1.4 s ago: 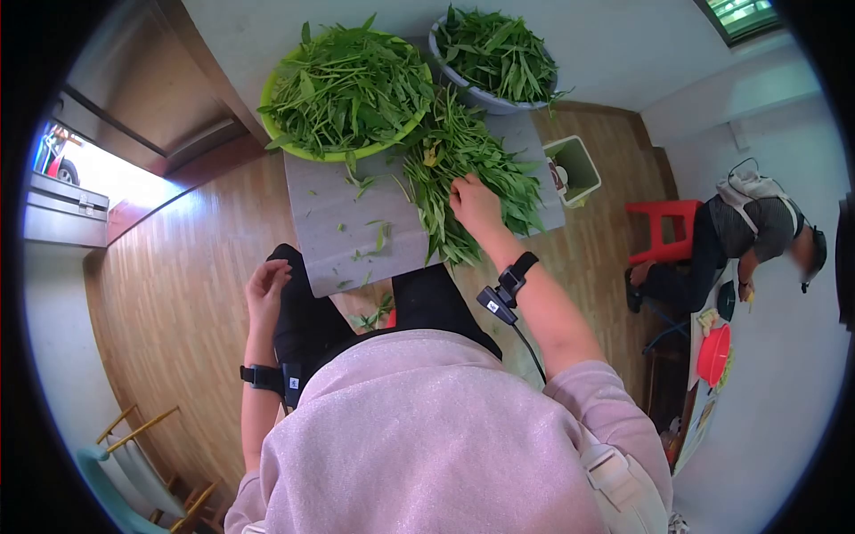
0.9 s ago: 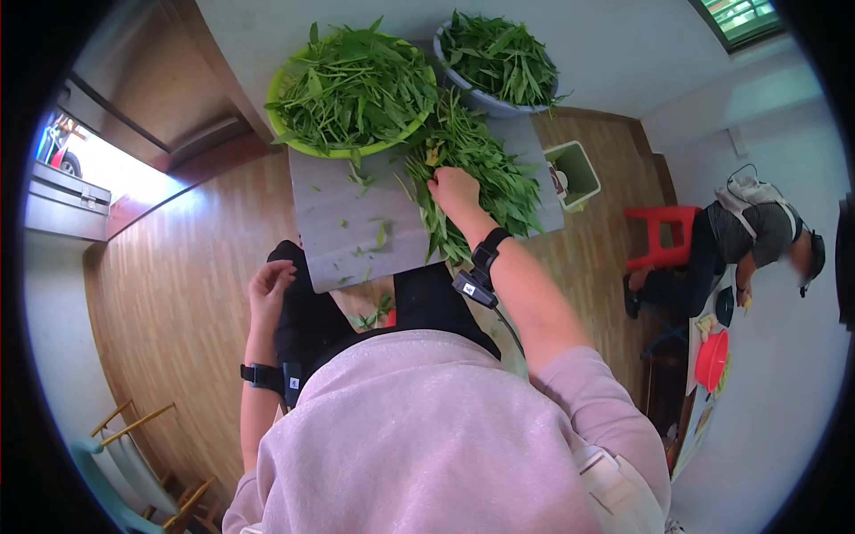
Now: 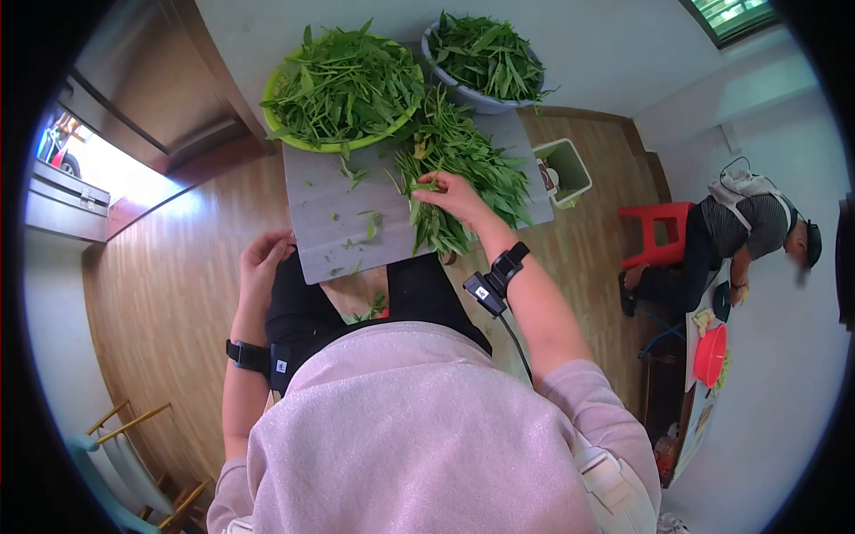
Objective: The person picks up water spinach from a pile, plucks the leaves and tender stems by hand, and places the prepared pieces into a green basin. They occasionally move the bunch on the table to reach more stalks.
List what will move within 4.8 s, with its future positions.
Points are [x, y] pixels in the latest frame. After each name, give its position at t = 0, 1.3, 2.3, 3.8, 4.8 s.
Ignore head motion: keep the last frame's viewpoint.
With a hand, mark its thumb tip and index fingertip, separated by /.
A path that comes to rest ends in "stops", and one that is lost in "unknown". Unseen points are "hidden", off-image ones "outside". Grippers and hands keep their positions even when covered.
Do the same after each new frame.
water spinach stalk: [417, 187] [353, 220] [353, 243] [334, 213] [352, 219]
left hand: [283, 240]/[287, 233] [311, 256]/[312, 248] [326, 260]/[330, 255] [312, 254]/[319, 257] [317, 246]/[322, 242]
right hand: [417, 199]/[418, 184] [390, 210]/[387, 188] [374, 244]/[373, 237] [458, 141]/[453, 140] [398, 190]/[388, 185]

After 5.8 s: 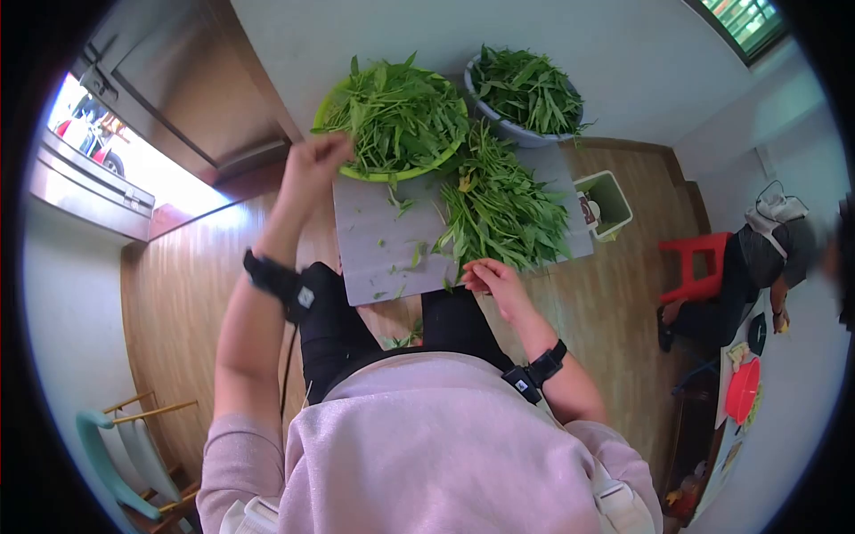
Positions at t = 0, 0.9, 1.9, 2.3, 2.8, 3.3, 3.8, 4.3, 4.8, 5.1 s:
water spinach stalk: hidden [446, 227] [396, 276] [394, 270] [379, 242] [360, 258] [340, 126] hidden hidden hidden
left hand: [348, 146]/[351, 137] [300, 265]/[304, 259] [390, 255]/[391, 253] [387, 258]/[388, 255] [375, 248]/[375, 247] [358, 257]/[357, 255] [343, 126]/[345, 112] [315, 225]/[314, 215] [324, 251]/[325, 245] [357, 248]/[358, 240]
right hand: [477, 266]/[466, 269] [451, 229]/[464, 234] [400, 279]/[398, 279] [398, 274]/[395, 278] [486, 163]/[479, 165] [552, 101]/[550, 99] [505, 212]/[501, 205] [461, 211]/[468, 211] [462, 204]/[462, 208] [474, 213]/[471, 213]

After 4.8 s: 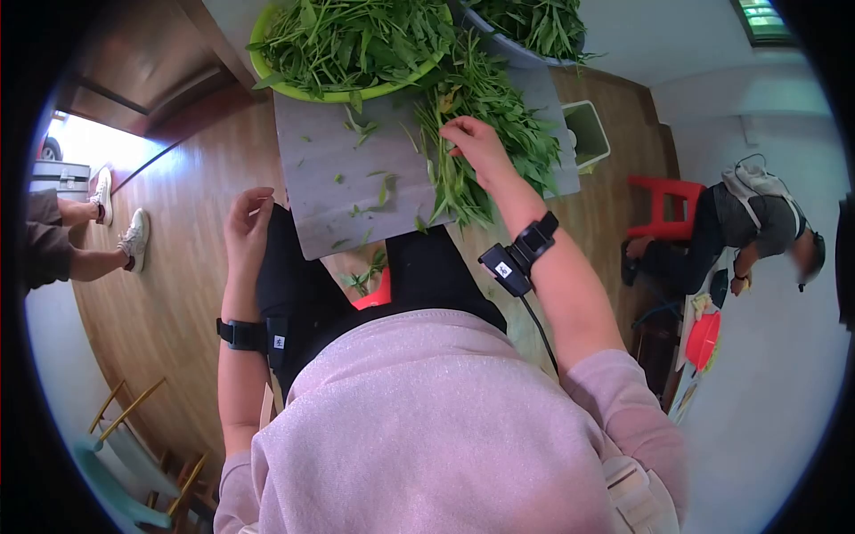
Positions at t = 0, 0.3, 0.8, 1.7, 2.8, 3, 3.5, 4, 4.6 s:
water spinach stalk: [441, 129] [448, 134] [406, 191] [383, 221] [394, 210] [383, 227] [376, 219] [369, 231] [371, 228]
handful of plucked spinach leaves: hidden hidden hidden [437, 255] [501, 198] [425, 213] [432, 227] [424, 244] [412, 230]
left hand: [269, 200]/[269, 191] [311, 194]/[312, 183] [355, 200]/[354, 191] [329, 230]/[328, 227] [344, 240]/[345, 243] [345, 242]/[348, 245] stops
right hand: [444, 130]/[443, 134] [466, 144]/[460, 143] [432, 183]/[419, 183] [411, 231]/[409, 225] [492, 156]/[478, 154] [415, 217]/[410, 207] [404, 216]/[400, 209] [389, 229]/[385, 220] [384, 222]/[383, 215]

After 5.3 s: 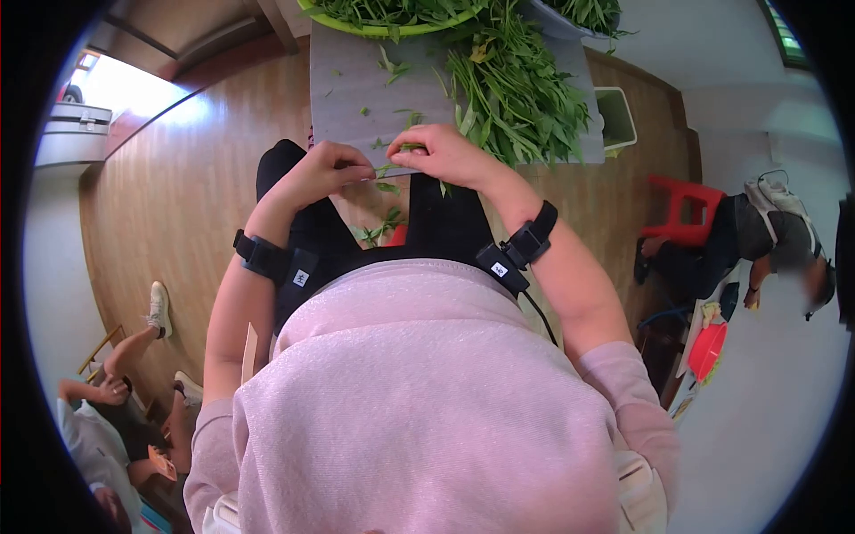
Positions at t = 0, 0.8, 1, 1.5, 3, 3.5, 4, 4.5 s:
water spinach stalk: [382, 168] outside outside hidden hidden hidden hidden hidden
water spinach stalk: hidden hidden hidden hidden [436, 122] [436, 121] [428, 132] [414, 144]
handful of plucked spinach leaves: [427, 160] [512, 162] [518, 166] [538, 190] [482, 156] [495, 147] [493, 140] [474, 173]
left hand: [369, 172]/[369, 176] outside outside [462, 86]/[476, 82] [386, 133]/[392, 132] [382, 143]/[386, 150] [374, 153]/[377, 160] [376, 161]/[379, 170]
right hand: [397, 157]/[395, 155] [516, 133]/[507, 135] [527, 134]/[517, 135] [540, 155]/[535, 157] [466, 134]/[458, 121] [481, 115]/[475, 109] [475, 119]/[471, 116] [448, 149]/[447, 146]

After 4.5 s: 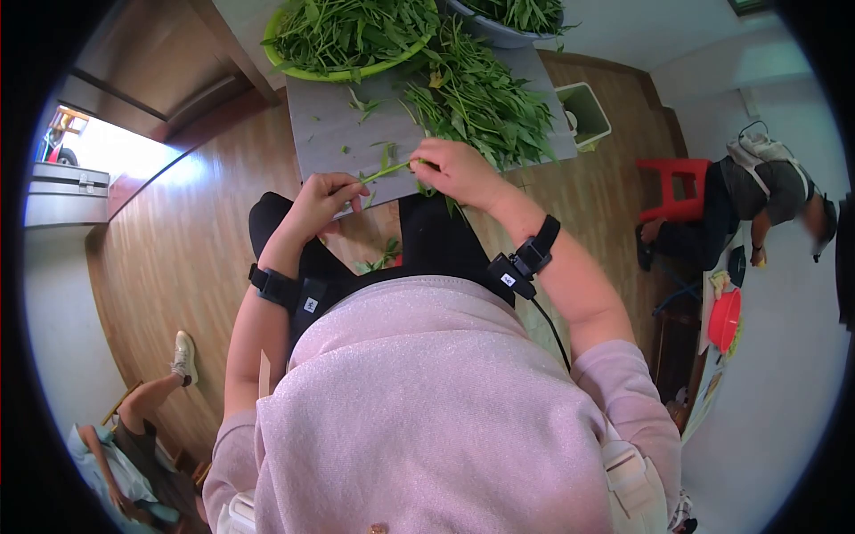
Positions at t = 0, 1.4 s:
handful of plucked spinach leaves: [444, 187] [454, 166]
right hand: [416, 169]/[416, 168] [429, 138]/[423, 145]

